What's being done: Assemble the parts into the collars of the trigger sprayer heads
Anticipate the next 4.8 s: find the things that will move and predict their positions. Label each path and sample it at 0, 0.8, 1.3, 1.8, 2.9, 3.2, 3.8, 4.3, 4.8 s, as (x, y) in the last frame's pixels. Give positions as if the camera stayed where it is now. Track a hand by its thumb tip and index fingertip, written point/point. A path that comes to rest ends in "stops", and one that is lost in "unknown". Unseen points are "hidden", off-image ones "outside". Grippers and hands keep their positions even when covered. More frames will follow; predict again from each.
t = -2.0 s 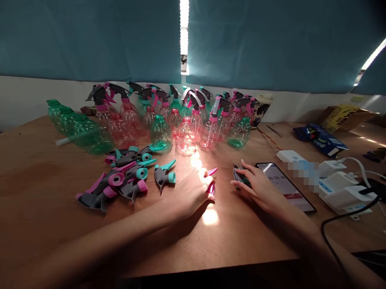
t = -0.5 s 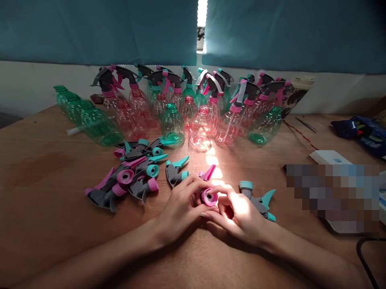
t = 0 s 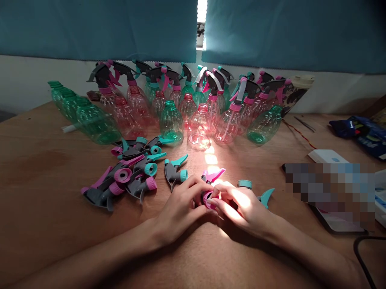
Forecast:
pink and grey trigger sprayer head: (207, 193) (203, 186) (196, 175) (202, 184) (213, 199) (213, 200) (211, 199) stops
small white washer: (213, 198) (222, 204) (209, 209) (209, 213) (214, 205) (215, 207) (214, 204) hidden hidden
left hand: (215, 207)/(218, 198) (208, 199)/(210, 188) (203, 187)/(202, 172) (207, 195)/(209, 182) (217, 215)/(221, 201) (219, 218)/(223, 201) (214, 213)/(219, 200) (217, 219)/(218, 204) (217, 218)/(221, 203)
right hand: (214, 202)/(212, 203) (231, 196)/(226, 200) (213, 214)/(216, 211) (209, 220)/(210, 209) (216, 204)/(218, 200) (224, 200)/(232, 195) (224, 212)/(211, 193) (219, 212)/(210, 183) (220, 214)/(212, 185)

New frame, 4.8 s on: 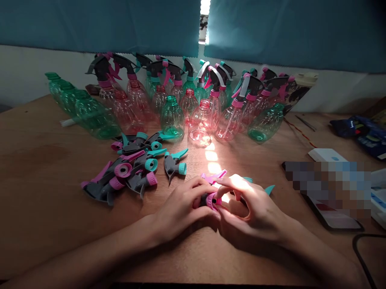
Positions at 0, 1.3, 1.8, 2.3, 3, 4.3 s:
pink and grey trigger sprayer head: (210, 195) (174, 144) (182, 147) stops
teal and grey trigger sprayer head: (256, 191) (256, 191) (256, 191) (250, 194) (215, 191) (211, 191)
left hand: (217, 213)/(221, 199) (184, 160)/(182, 143) (226, 186)/(221, 186) (263, 185)/(256, 180) (212, 192)/(218, 183) (211, 198)/(218, 186)
right hand: (221, 209)/(213, 181) (231, 190)/(230, 183) (280, 164)/(276, 160) (278, 158)/(276, 155) (230, 210)/(225, 211) (219, 201)/(213, 196)

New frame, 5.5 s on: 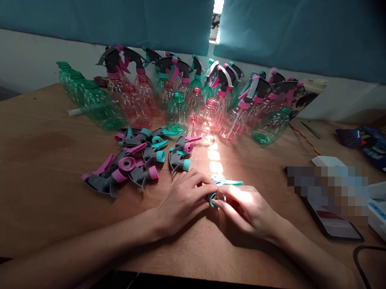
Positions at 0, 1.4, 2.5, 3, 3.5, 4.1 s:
teal and grey trigger sprayer head: (215, 193) (207, 177) (206, 175) (206, 175) (204, 174) (207, 177)
small white washer: hidden (219, 184) (220, 176) (219, 172) (217, 175) (210, 179)
left hand: (215, 202)/(223, 193) (201, 185)/(210, 175) (203, 182)/(211, 171) (202, 183)/(211, 173) (202, 180)/(209, 170) (205, 187)/(212, 177)
right hand: (219, 204)/(213, 201) (221, 189)/(230, 193) (225, 174)/(223, 175) (225, 170)/(228, 173) (214, 176)/(223, 175) (210, 177)/(204, 179)

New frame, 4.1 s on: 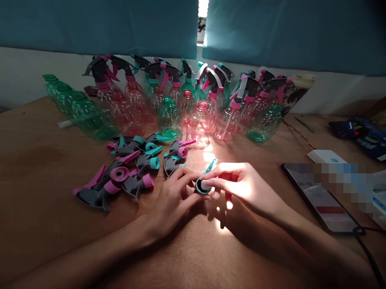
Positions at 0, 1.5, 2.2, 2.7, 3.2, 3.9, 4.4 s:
teal and grey trigger sprayer head: (203, 182) (205, 183) (205, 186) (206, 187) (163, 145) (154, 154) (154, 154)
small white washer: (205, 185) hidden (208, 192) (185, 169) (162, 147) hidden hidden
left hand: (202, 193)/(208, 182) (206, 192)/(212, 185) (208, 197)/(217, 184) (209, 199)/(221, 183) (165, 157)/(166, 139) (127, 176)/(142, 167) (129, 166)/(136, 158)
right hand: (205, 184)/(200, 186) (210, 194)/(203, 171) (217, 192)/(211, 174) (218, 200)/(213, 188) (232, 202)/(231, 187) (143, 180)/(151, 147) (149, 193)/(153, 157)

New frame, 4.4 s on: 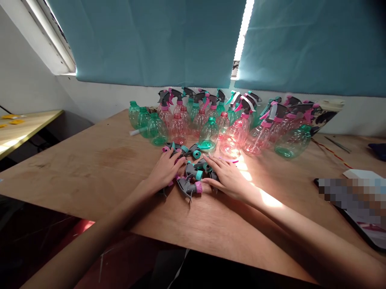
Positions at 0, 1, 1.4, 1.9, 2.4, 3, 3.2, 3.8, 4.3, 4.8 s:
pink and grey trigger sprayer head: (166, 186) (165, 188) (166, 202) (193, 200) (250, 183) (256, 182) stops
pink and grey trigger sprayer head: (188, 187) (186, 187) (186, 180) (190, 176) stops
small white washer: hidden hidden (170, 200) (194, 201) (253, 186) (257, 186) stops
left hand: (184, 162)/(185, 157) (173, 191)/(170, 182) (171, 207)/(169, 197) (195, 208)/(199, 193) (248, 192)/(254, 182) (256, 190)/(266, 188) (257, 190)/(262, 191) (254, 190)/(261, 190) (253, 187)/(259, 189) (254, 190)/(258, 192)
right hand: (202, 181)/(203, 156) (189, 206)/(192, 191) (183, 199)/(186, 191) (212, 187)/(214, 176) (273, 174)/(270, 171) (264, 191)/(258, 178) (265, 190)/(260, 178) (260, 191)/(256, 178) (257, 190)/(263, 177) (259, 190)/(263, 172)

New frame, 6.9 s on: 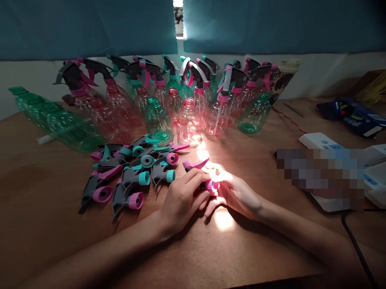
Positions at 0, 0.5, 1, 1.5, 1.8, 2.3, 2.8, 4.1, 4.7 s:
left hand: (208, 187)/(213, 183) (209, 186)/(215, 182) (209, 188)/(216, 184) (211, 190)/(216, 183) (211, 189)/(218, 183) (211, 190)/(215, 183) (207, 186)/(211, 176) (213, 190)/(217, 178) (215, 190)/(217, 191)
right hand: (208, 176)/(198, 171) (209, 176)/(206, 176) (209, 174)/(205, 171) (209, 175)/(213, 181) (209, 181)/(207, 197) (210, 188)/(195, 179) (216, 182)/(213, 171) (226, 184)/(218, 176) (224, 189)/(214, 176)

